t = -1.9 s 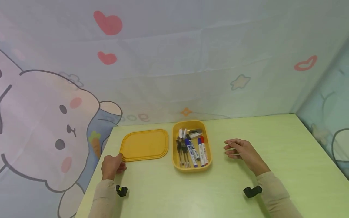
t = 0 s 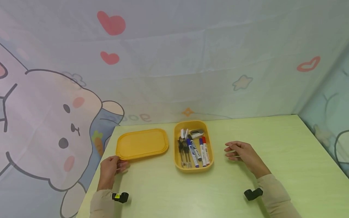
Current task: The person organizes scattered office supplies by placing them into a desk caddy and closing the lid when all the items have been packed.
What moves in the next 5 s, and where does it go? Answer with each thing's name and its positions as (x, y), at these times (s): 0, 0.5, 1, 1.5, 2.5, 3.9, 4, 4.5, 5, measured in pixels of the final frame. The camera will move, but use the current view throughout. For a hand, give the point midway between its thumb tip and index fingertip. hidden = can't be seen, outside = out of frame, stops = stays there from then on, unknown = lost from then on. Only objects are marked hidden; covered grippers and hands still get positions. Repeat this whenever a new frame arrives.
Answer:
yellow plastic lid: (142, 144) (141, 141) (153, 135) (177, 138) (188, 140) (186, 143) (186, 141) (186, 138) (189, 135)
left hand: (122, 153) (121, 151) (129, 148) (148, 147) (151, 139) (183, 120) stops
right hand: (223, 142) (218, 139) (208, 134) (203, 132) (212, 139) (205, 148) (205, 149) (199, 153) (207, 137)

